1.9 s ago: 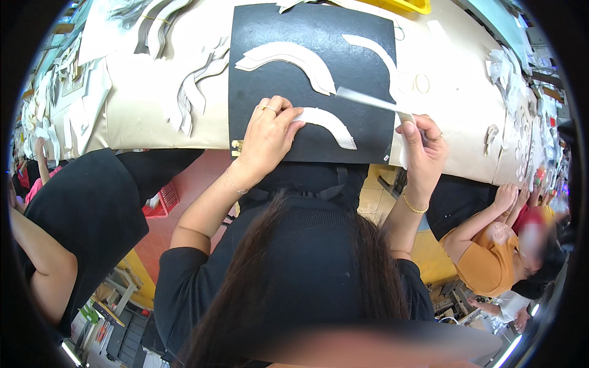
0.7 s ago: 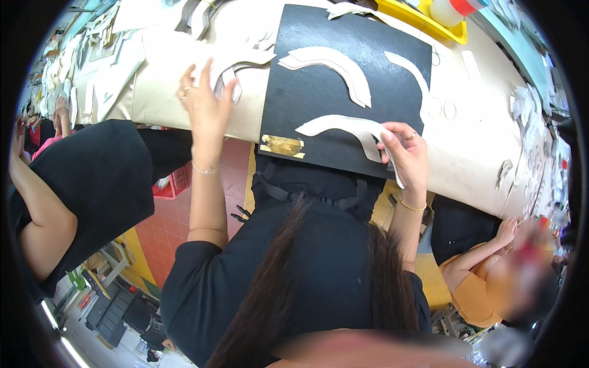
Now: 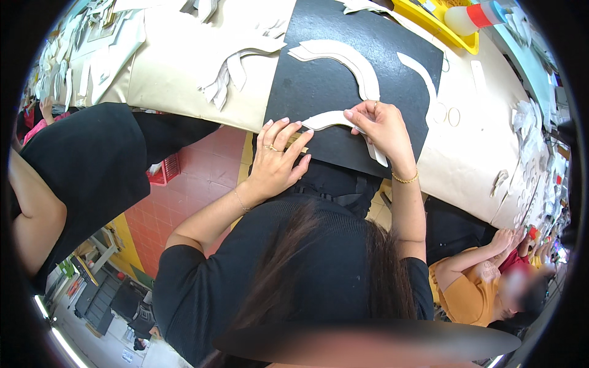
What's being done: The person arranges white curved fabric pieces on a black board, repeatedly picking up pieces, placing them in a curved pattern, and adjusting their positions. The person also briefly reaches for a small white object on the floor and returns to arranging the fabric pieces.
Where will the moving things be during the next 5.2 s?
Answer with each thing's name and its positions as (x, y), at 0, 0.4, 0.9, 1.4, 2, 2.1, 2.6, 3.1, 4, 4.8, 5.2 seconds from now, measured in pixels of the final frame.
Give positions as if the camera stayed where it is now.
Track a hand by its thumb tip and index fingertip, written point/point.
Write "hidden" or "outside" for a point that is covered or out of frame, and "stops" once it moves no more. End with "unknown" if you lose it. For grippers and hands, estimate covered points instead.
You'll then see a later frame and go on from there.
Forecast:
white curved fabric piece: (339, 118) (339, 118) (344, 119) (342, 119) (345, 119) (345, 119) (353, 122) (345, 119) (237, 46) (231, 48) (231, 48)
white curved fabric piece: (345, 51) (345, 51) (345, 51) (345, 51) (345, 51) (345, 51) (345, 51) (345, 51) (345, 51) (375, 110) (334, 128)
translucent curved backing strip: (364, 136) (362, 133) (362, 132) (359, 129) (364, 132) (365, 133) (401, 173) (410, 144) (439, 140) (441, 154) (397, 145)
left hand: (305, 158)/(311, 133) (309, 158)/(314, 128) (317, 153)/(323, 122) (330, 153)/(336, 121) (346, 159)/(359, 134) (347, 159)/(363, 137) (349, 144)/(364, 120) (334, 127)/(340, 119) (223, 64)/(215, 50) (352, 119)/(352, 98) (321, 127)/(321, 108)
right hand: (345, 112)/(350, 117) (346, 114)/(350, 119) (364, 125)/(368, 126) (360, 124)/(367, 124) (377, 149)/(381, 147) (378, 148)/(381, 147) (383, 174)/(400, 169) (357, 134)/(359, 115) (442, 151)/(443, 145) (445, 153)/(446, 149) (395, 139)/(396, 139)

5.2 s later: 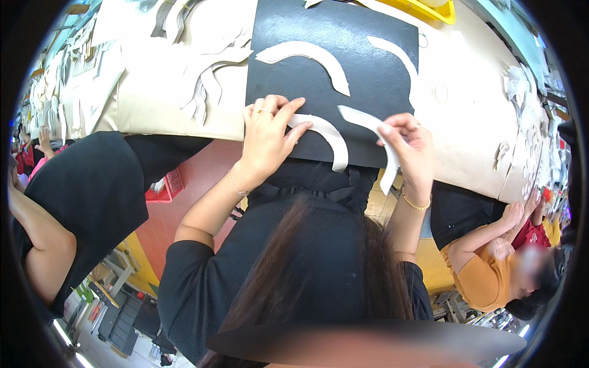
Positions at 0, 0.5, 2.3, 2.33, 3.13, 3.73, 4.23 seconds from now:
white curved fabric piece: (318, 124) (329, 114) (323, 120) stops
translucent curved backing strip: (383, 132) (360, 124) (342, 130) (342, 130) (345, 127) (345, 129) (345, 132)
left hand: (304, 125)/(300, 106) (305, 155)/(301, 124) (298, 157)/(296, 129) (298, 157)/(296, 129) (300, 152)/(301, 123) (310, 147)/(318, 120) (329, 159)/(339, 130)
right hand: (380, 125)/(382, 125) (354, 111)/(358, 114) (321, 114)/(332, 119) (322, 115)/(332, 119) (351, 128)/(354, 123) stops

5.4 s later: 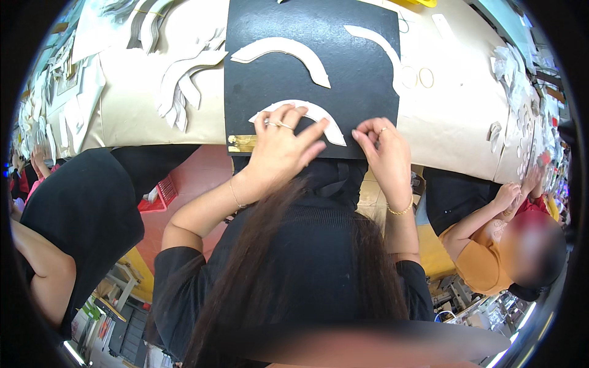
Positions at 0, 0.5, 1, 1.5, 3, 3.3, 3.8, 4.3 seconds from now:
white curved fabric piece: (305, 107) (296, 109) (306, 112) (182, 69) stops
white curved fabric piece: (292, 47) (292, 47) (292, 47) (292, 47) (319, 93) stops
translucent curved backing strip: hidden (375, 119) (379, 94) (376, 110) (344, 109) (343, 104) (342, 102) (336, 97)
left hand: (315, 144)/(325, 121) (281, 121)/(287, 108) (285, 117)/(279, 108) (258, 74)/(239, 47) (312, 146)/(299, 106) (316, 144)/(302, 101) (322, 137)/(314, 96) (339, 140)/(338, 101)
right hand: (353, 138)/(361, 133) (309, 120)/(308, 102) (383, 109)/(384, 101) (386, 117)/(385, 117) (322, 89)/(330, 91) (343, 105)/(348, 100) (346, 98)/(351, 97) (344, 103)/(352, 100)

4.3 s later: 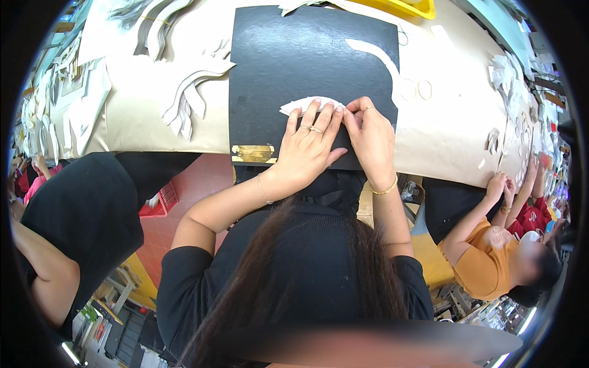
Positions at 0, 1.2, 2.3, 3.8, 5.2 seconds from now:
white curved fabric piece: (324, 104) (337, 112) (309, 169) (191, 77) (191, 77)
white curved fabric piece: hidden hidden (335, 108) (313, 106) (326, 103)
thin white curved strip: (385, 57) (385, 57) (398, 79) (349, 118) (349, 116)
left hand: (340, 151)/(340, 113) (328, 117)/(337, 91) (301, 173)/(297, 158) (301, 149)/(296, 120) (339, 143)/(339, 110)
right hand: (346, 115)/(354, 112) (368, 151)/(382, 156) (398, 82)/(400, 79) (318, 101)/(324, 101) (351, 116)/(359, 112)

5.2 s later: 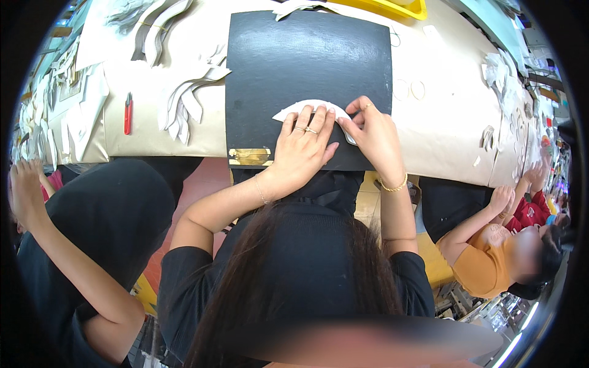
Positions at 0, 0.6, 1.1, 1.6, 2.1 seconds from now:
white curved fabric piece: (318, 106) (321, 107) (330, 114) (194, 71) (194, 71)
thin white curved strip: (341, 118) (346, 122) (387, 144) (324, 118) hidden
left hand: (332, 145)/(331, 112) (336, 170)/(354, 134) (320, 119)/(317, 101) (239, 94)/(241, 70) (225, 159)/(248, 144)
right hand: (343, 118)/(351, 114) (358, 145)/(364, 145) (404, 121)/(388, 123) (351, 99)/(345, 76) (233, 200)/(210, 167)

